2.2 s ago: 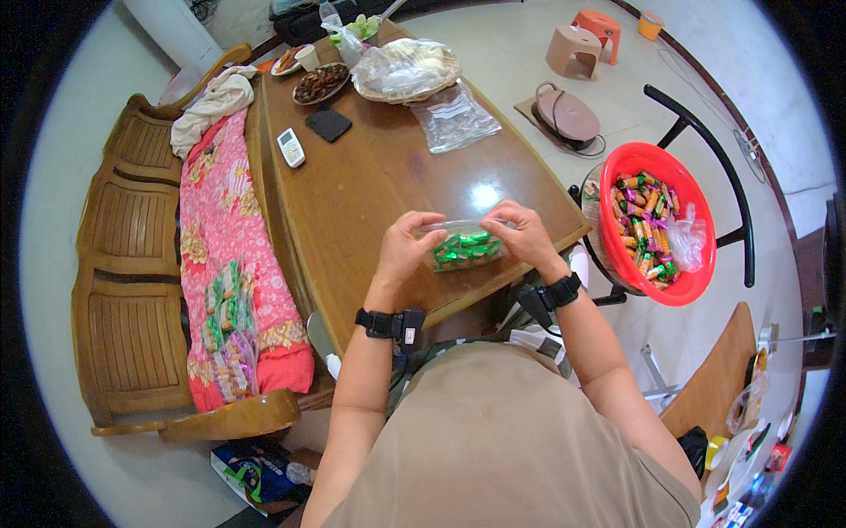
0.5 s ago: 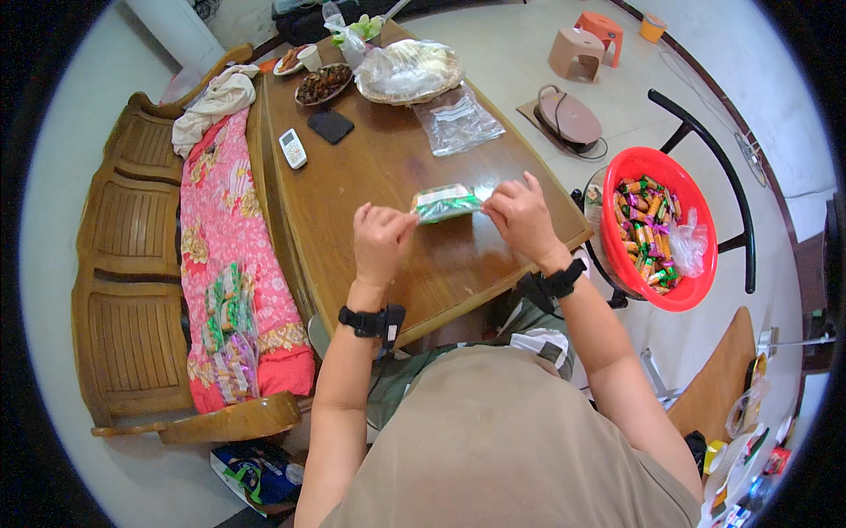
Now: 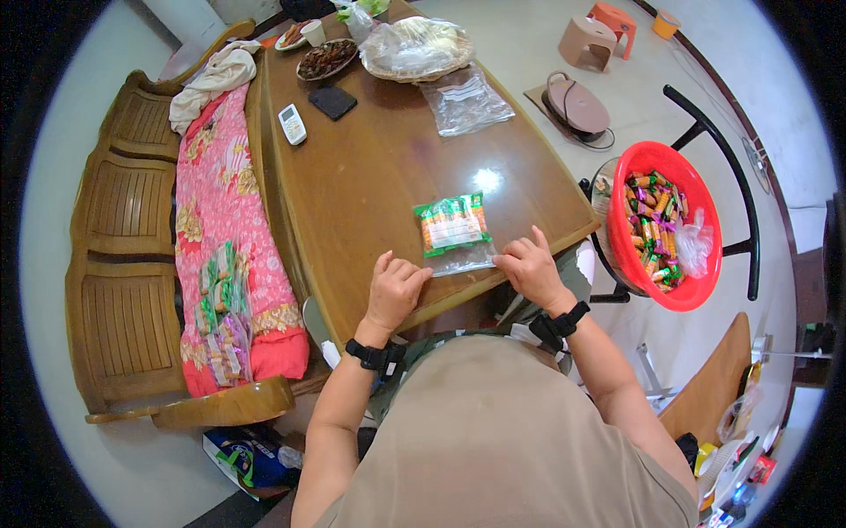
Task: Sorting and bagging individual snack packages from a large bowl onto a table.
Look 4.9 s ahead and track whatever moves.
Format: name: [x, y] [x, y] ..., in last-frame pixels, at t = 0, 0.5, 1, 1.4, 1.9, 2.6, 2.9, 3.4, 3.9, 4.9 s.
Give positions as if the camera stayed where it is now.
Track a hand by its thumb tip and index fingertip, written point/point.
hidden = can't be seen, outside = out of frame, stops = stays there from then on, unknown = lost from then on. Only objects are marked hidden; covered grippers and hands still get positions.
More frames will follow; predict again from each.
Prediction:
clear zip bag of green snacks: [453, 228] [450, 230] [469, 217] [479, 220] [459, 220] [249, 202] [215, 263] [205, 275] [213, 277] [216, 264]
left hand: [422, 276]/[427, 275] [461, 291]/[463, 260] [484, 251]/[483, 250] [499, 264]/[502, 257] [461, 242]/[429, 216] [257, 209]/[245, 206] [219, 261]/[212, 262] [206, 275]/[203, 274] [216, 279]/[209, 293] [262, 250]/[246, 245]
right hand: [503, 264]/[500, 263] [509, 260]/[504, 255] [522, 230]/[523, 212] [507, 222]/[508, 205] [486, 225]/[479, 197] [470, 236]/[461, 200] [473, 258]/[461, 223] [478, 267]/[469, 232] [485, 271]/[477, 236] [466, 268]/[459, 234]

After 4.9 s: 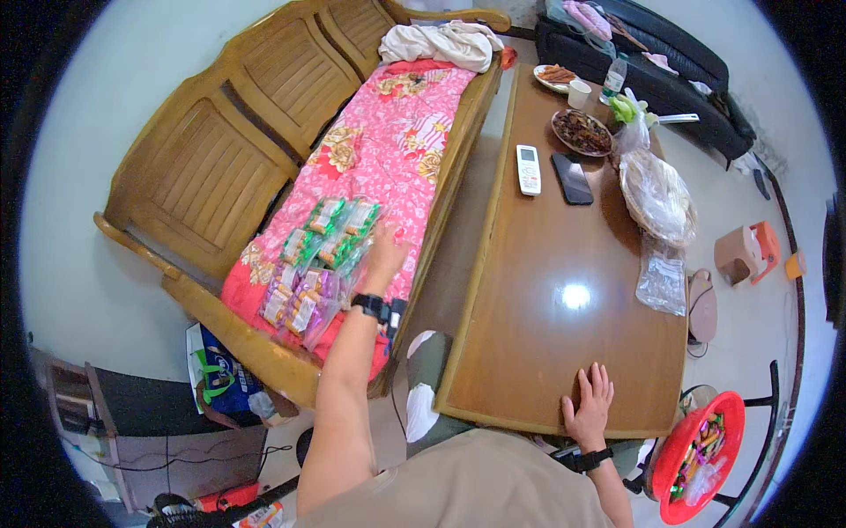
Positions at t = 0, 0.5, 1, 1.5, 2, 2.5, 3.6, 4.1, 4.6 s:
left hand: [410, 242]/[397, 223] [550, 371]/[555, 350] [550, 367]/[559, 352] [551, 369]/[562, 354] unknown
right hand: [567, 402]/[584, 375] [559, 392]/[574, 371] [566, 412]/[573, 399] [648, 474]/[649, 462] [688, 486]/[693, 478] [659, 462]/[666, 450] [595, 378]/[591, 369] stops

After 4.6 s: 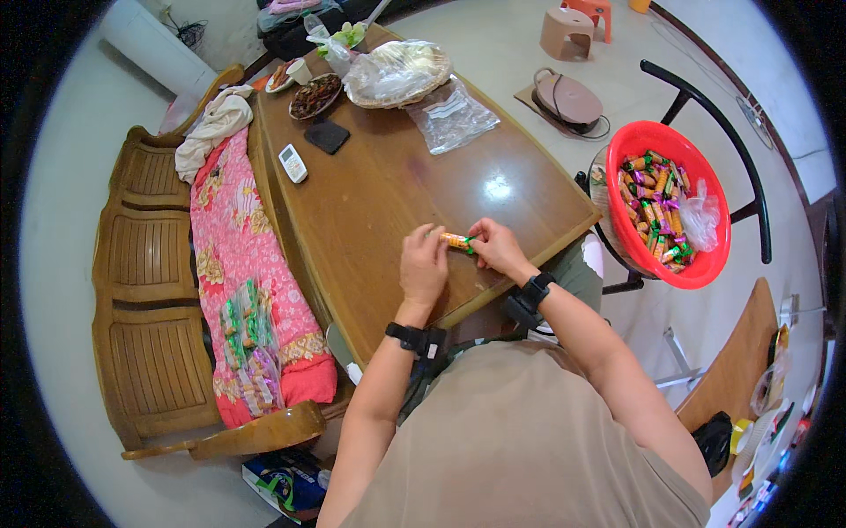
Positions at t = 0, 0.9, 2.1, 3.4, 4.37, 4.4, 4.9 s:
green and orange snack packet: [456, 242] [401, 225] [398, 225] [404, 226] [404, 226] [404, 226] [387, 232]
green and orange snack packet: hidden hidden [592, 189] [481, 249] [432, 231] [429, 231] [400, 226]
left hand: [443, 245]/[440, 229] [410, 242]/[413, 226] [427, 242]/[418, 221] [453, 265]/[456, 260] [467, 241]/[454, 215] [465, 240]/[452, 213] [422, 232]/[407, 207]
right hand: [471, 242]/[471, 235] [662, 230]/[660, 219] [608, 193]/[602, 196] [508, 248]/[511, 246] [491, 255]/[491, 249] stops

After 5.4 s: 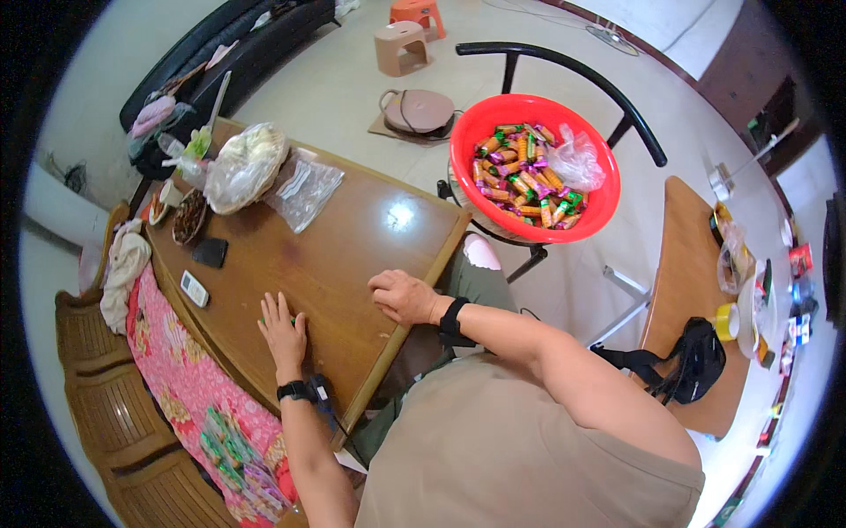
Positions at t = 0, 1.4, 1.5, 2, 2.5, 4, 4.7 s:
green and orange snack packet: hidden [506, 189] [474, 214] [364, 289] [363, 289] [305, 298] [284, 306]
left hand: [300, 317]/[282, 296] [371, 315]/[360, 297] [374, 304]/[369, 288] [348, 284]/[351, 279] [358, 309]/[357, 304] [342, 302]/[332, 284] [312, 306]/[301, 288]
right hand: [381, 308]/[378, 301] [516, 202]/[515, 193] [485, 217]/[483, 209] [384, 275]/[382, 270] [382, 261]/[380, 261] [380, 309]/[382, 302] [379, 312]/[382, 304]

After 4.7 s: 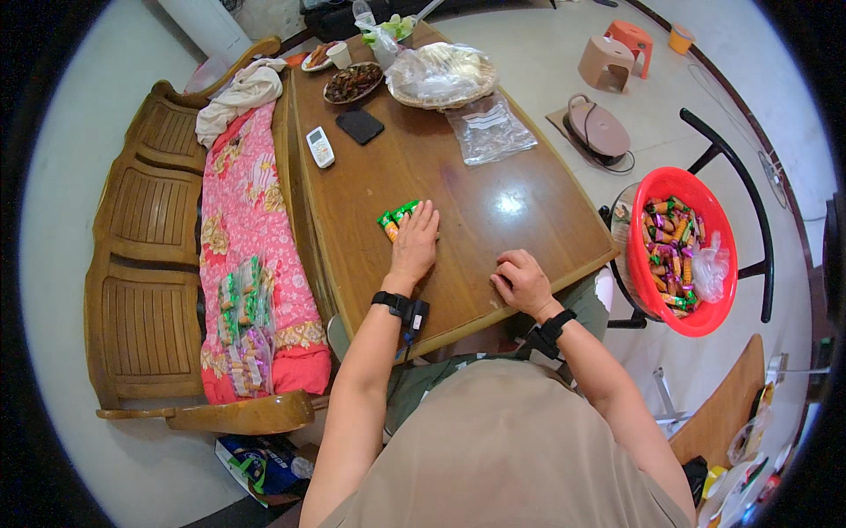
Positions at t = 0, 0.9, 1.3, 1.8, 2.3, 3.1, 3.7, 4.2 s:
green and orange snack packet: hidden hidden hidden [596, 252] [503, 254] [514, 265] [510, 260] [495, 248]
left hand: [435, 233]/[436, 211] [470, 272]/[473, 247] [468, 272]/[471, 249] [499, 264]/[502, 246] [480, 251]/[480, 248] [495, 294]/[503, 286] [508, 276]/[499, 252] [492, 258]/[486, 237]
right hand: [496, 278]/[504, 273] [673, 305]/[670, 296] [671, 319]/[670, 313] [605, 267]/[612, 256] [524, 258]/[518, 251] [526, 246]/[523, 242] stops

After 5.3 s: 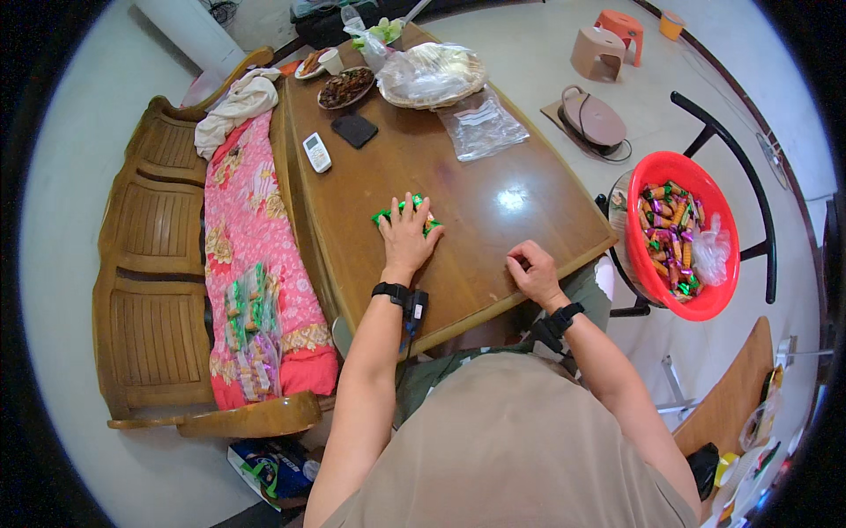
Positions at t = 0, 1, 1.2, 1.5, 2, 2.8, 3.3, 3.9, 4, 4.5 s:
green and orange snack packet: hidden hidden hidden [673, 239] [532, 241] [497, 242] [487, 231] [434, 214] [433, 215] [423, 221]
left hand: [440, 229]/[426, 200] [467, 253]/[465, 221] [472, 259]/[469, 230] [471, 256]/[470, 230] [500, 226]/[506, 224] [466, 227]/[464, 224] [498, 250]/[494, 231] [446, 232]/[437, 210] [443, 233]/[434, 211] [468, 255]/[466, 229]
right hand: [513, 258]/[515, 256] [650, 252]/[643, 240] [642, 262]/[634, 241] [665, 247]/[666, 238] [546, 249]/[547, 240] [512, 247]/[514, 246] [516, 246]/[515, 242] [516, 246]/[515, 244] [515, 247]/[514, 245] [505, 250]/[504, 248]

